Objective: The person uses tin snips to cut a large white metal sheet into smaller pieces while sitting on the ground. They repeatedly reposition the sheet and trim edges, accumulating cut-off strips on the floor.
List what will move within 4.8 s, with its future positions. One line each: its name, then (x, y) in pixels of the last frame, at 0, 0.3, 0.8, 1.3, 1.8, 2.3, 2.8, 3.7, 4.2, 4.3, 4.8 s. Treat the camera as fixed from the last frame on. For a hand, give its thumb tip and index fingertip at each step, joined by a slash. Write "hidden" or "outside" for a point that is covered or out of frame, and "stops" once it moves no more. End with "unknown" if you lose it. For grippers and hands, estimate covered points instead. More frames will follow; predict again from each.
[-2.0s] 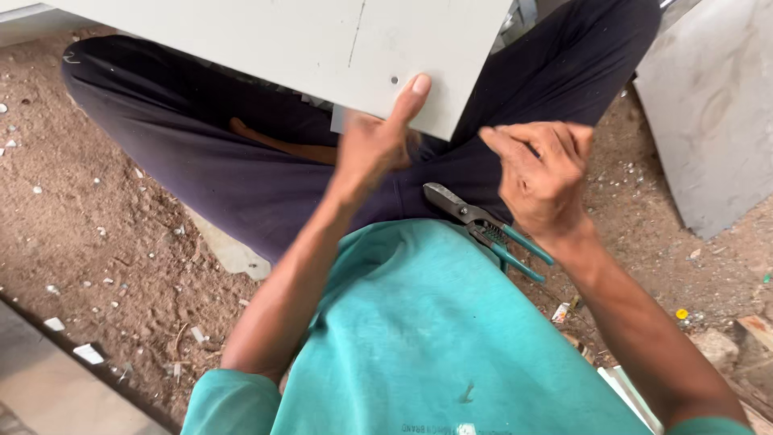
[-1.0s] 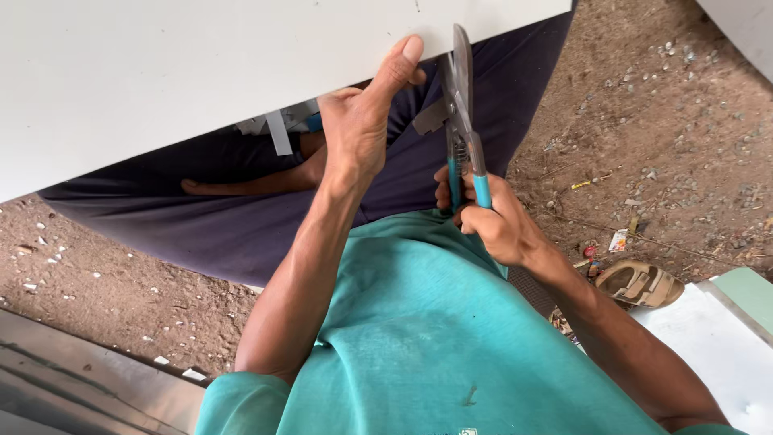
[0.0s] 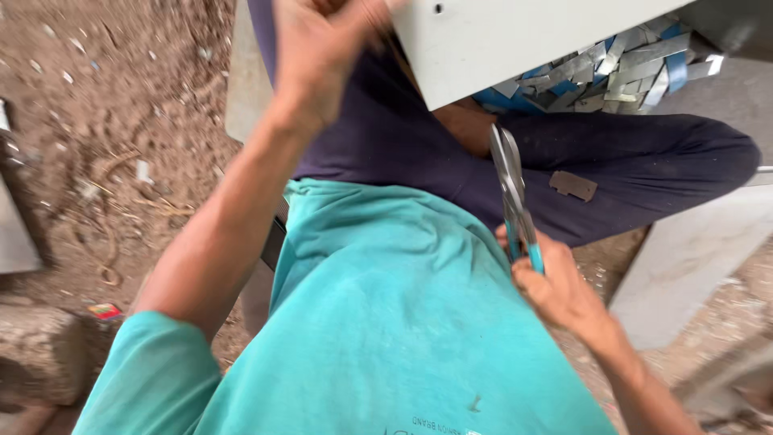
tin snips with teal handles: (516, 205) (445, 122) (442, 117) (418, 79) (420, 73) (487, 150) (466, 68) (501, 135) (517, 138) (518, 133) (510, 120)
large white metal sheet: (507, 19) outside outside outside outside outside outside outside outside outside outside
narrow white metal strip: hidden hidden hidden (367, 29) (323, 14) hidden hidden hidden hidden hidden hidden
right hand: (520, 264)/(503, 236) (464, 211)/(441, 172) (459, 187)/(452, 179) (449, 156)/(444, 145) (446, 149)/(449, 147) (498, 196)/(485, 196) (516, 147)/(482, 119) (434, 205)/(429, 160) (442, 189)/(446, 154) (441, 178)/(439, 155) (438, 165)/(440, 161)

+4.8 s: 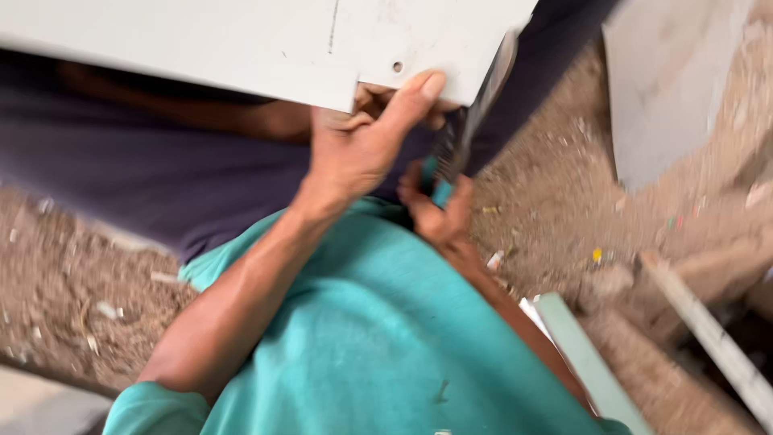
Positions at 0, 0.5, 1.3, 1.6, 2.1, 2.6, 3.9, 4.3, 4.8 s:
tin snips with teal handles: (465, 127) (437, 114) (400, 160) (413, 207) stops
large white metal sheet: (278, 39) (317, 64) outside outside outside outside outside outside outside
small dark notched metal gauge: (449, 135) (449, 135) (449, 135) (449, 135) (449, 135) (449, 135) (562, 142) (659, 108) (580, 57)
left hand: (422, 90)/(423, 80) (307, 105)/(302, 75) (97, 114)/(64, 11) outside unknown
right hand: (420, 189)/(422, 182) (463, 177)/(442, 163) (435, 210)/(446, 190) (381, 229)/(374, 220) (396, 74)/(394, 63) (576, 163)/(579, 146) (548, 136)/(555, 123) (634, 109)/(643, 98) (571, 75)/(580, 68)

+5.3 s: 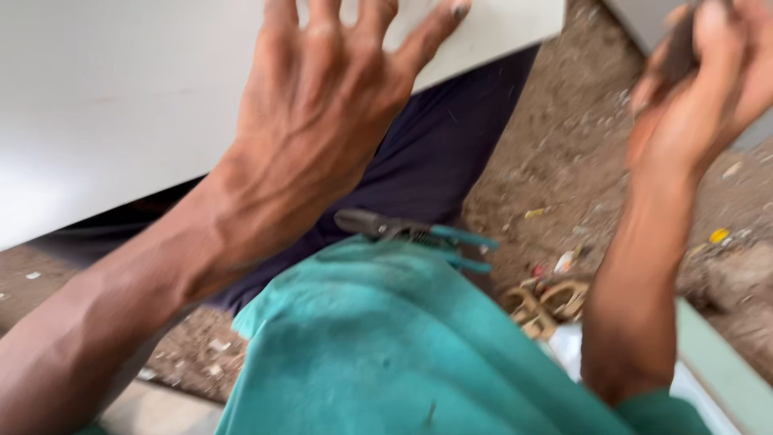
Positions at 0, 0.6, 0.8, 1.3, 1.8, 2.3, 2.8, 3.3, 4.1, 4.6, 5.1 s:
tin snips with teal handles: (413, 232) (413, 232) (413, 232) (413, 232) (423, 244) (436, 228) (346, 203) (334, 189) (388, 194) (380, 190) (370, 171)
large white metal sheet: (145, 91) (171, 109) (177, 114) (154, 139) (289, 139) (117, 230) (147, 269) (171, 263) (180, 199) (190, 200) (172, 201)
small dark notched metal gauge: (682, 46) (434, 94) (446, 103) (467, 118) (481, 128) stops
right hand: (696, 15)/outside (480, 87)/(488, 76) (501, 69)/(512, 55) (542, 87)/(541, 98) (462, 290)/(453, 248) (441, 272)/(431, 244) (400, 258)/(371, 227) (380, 230)/(371, 218) (386, 286)/(361, 238) (372, 261)/(361, 248) (360, 246)/(354, 230)

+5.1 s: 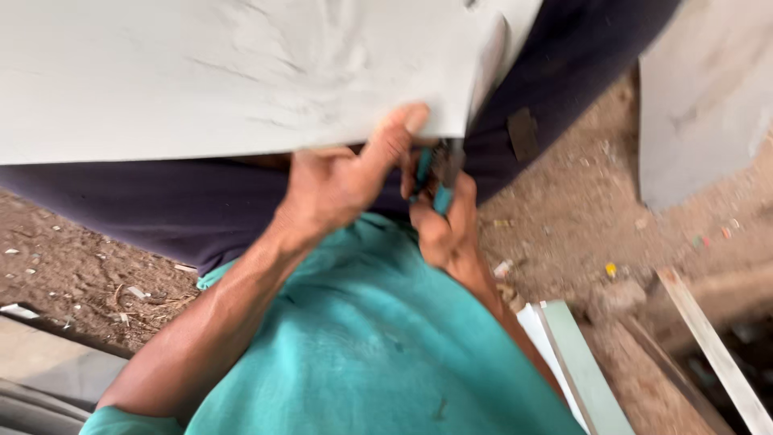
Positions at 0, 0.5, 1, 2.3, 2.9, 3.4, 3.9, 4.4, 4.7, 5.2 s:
tin snips with teal handles: (457, 135) (464, 137) (631, 216) (548, 202) (403, 206) (351, 183) (366, 177) (478, 194) (488, 164) (494, 145)
large white metal sheet: (242, 70) (194, 26) outside (294, 17) (281, 68) (280, 60) (265, 71) (176, 62) (155, 47) (132, 20)
left hand: (412, 131)/(418, 137) (421, 124)/(427, 133) (399, 80)/(395, 37) (541, 58)/(525, 53) (322, 152)/(301, 114) (317, 147)/(294, 101) (312, 172)/(302, 135) (333, 114)/(343, 95) (445, 71)/(462, 54) (391, 72)/(397, 32)
right hand: (424, 211)/(412, 190) (429, 174)/(423, 172) (526, 243)/(515, 230) (509, 245)/(494, 242) (511, 221)/(474, 177) (492, 178)/(483, 163) (489, 165)/(487, 158) (486, 251)/(462, 221) (444, 225)/(430, 197) (450, 207)/(439, 202)

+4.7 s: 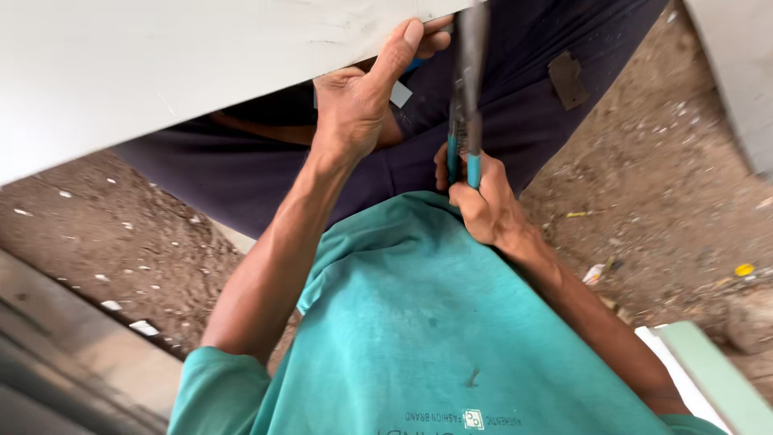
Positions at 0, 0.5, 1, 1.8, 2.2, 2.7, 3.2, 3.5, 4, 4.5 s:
tin snips with teal handles: (466, 109) (462, 95) (479, 133) (466, 78) (401, 110) (474, 102) (485, 161) (420, 130) (393, 70) (444, 74)
large white metal sheet: (181, 58) (164, 40) (134, 96) (144, 119) (134, 117) (108, 128) (142, 153) (163, 169) (176, 159) (204, 149)
left hand: (413, 35)/(427, 19) (369, 49)/(371, 16) (242, 61)/(260, 53) (309, 42)/(326, 38) (352, 31)/(361, 23) (333, 80)/(329, 48) (45, 264)/(50, 241) (232, 116)/(246, 94) (244, 114)/(247, 97) (327, 68)/(335, 49)
right hand: (457, 193)/(440, 170) (462, 177)/(451, 175) (497, 198)/(476, 184) (491, 151)/(475, 133) (367, 191)/(363, 183) (482, 177)/(481, 175) (476, 203)/(465, 202) (460, 182)/(437, 170) (456, 106)/(440, 100) (466, 164)/(446, 145)

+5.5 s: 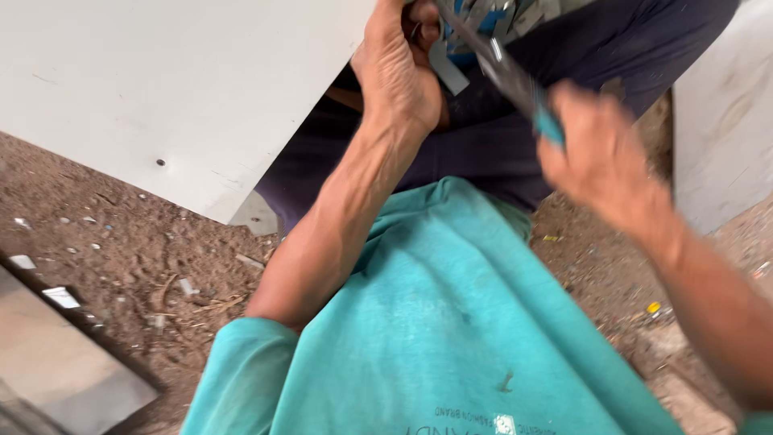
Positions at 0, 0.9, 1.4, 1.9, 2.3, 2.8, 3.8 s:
tin snips with teal handles: (507, 75) (490, 198) (490, 198) (490, 198) (490, 198) (490, 198) (591, 206)
large white metal sheet: (181, 79) (212, 20) outside (326, 5) outside outside outside
small dark notched metal gauge: (612, 89) (614, 83) (616, 79) hidden hidden hidden (612, 130)
left hand: outside (193, 155)/(191, 182) (444, 44)/(450, 87) (449, 41)/(460, 71) (452, 46)/(461, 56) (392, 11)/(408, 44) (590, 18)/(578, 17)
right hand: (549, 135)/(554, 133) (627, 31)/(634, 11) (591, 80)/(611, 73) (576, 32)/(554, 51) (519, 111)/(520, 122) outside (547, 222)/(538, 210)

